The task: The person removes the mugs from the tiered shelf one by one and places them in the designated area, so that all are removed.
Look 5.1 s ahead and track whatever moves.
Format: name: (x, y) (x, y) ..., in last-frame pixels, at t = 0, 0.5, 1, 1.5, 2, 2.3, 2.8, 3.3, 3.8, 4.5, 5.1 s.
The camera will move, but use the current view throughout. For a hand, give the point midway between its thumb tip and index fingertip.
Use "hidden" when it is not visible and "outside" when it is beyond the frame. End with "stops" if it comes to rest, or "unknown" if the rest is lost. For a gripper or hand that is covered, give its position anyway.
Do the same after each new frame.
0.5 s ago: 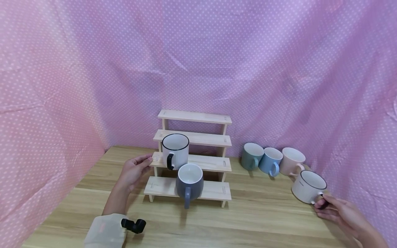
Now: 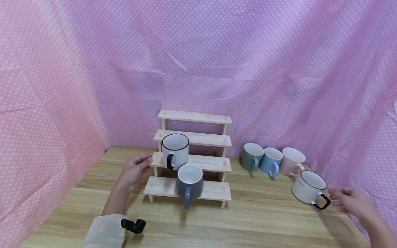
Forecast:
right hand: (331, 193) (302, 174) (267, 165) (235, 163) (203, 162) (189, 163) (172, 166) (168, 171) (167, 172) (168, 166) (169, 158)

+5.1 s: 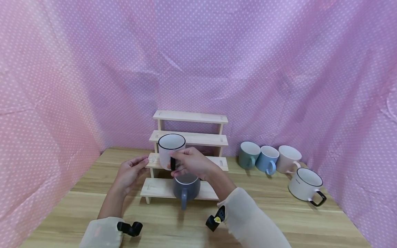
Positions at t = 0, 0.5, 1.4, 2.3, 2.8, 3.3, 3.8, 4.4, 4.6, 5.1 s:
white mug with black rim and handle: (172, 152) (169, 151) (183, 141) (222, 138) (245, 143) (265, 153) (280, 167) (285, 180) (286, 182) (285, 184)
right hand: (165, 159) (173, 158) (191, 149) (234, 149) (256, 154) (277, 164) (292, 178) (297, 189) (298, 191) (298, 193)

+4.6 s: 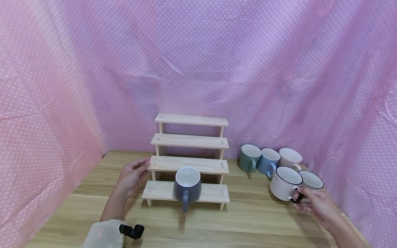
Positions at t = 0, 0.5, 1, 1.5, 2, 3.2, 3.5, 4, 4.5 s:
right hand: (299, 193) (299, 195) (296, 197) (297, 199) (301, 190) (245, 182) (231, 185) (208, 192) (193, 210)

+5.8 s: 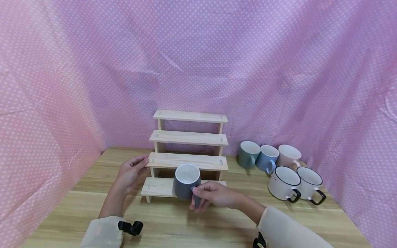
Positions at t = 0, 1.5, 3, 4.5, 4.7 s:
dark gray mug: (187, 181) (196, 180) (250, 165) (253, 180) (253, 181)
right hand: (191, 201) (211, 190) (265, 182) (257, 193) (257, 193)

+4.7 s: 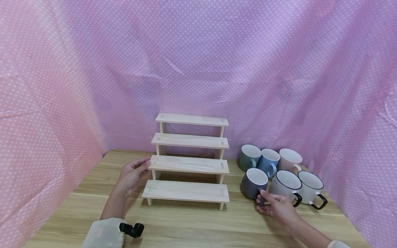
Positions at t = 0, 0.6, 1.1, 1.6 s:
right hand: (258, 196) (260, 196) (262, 197) (267, 190)

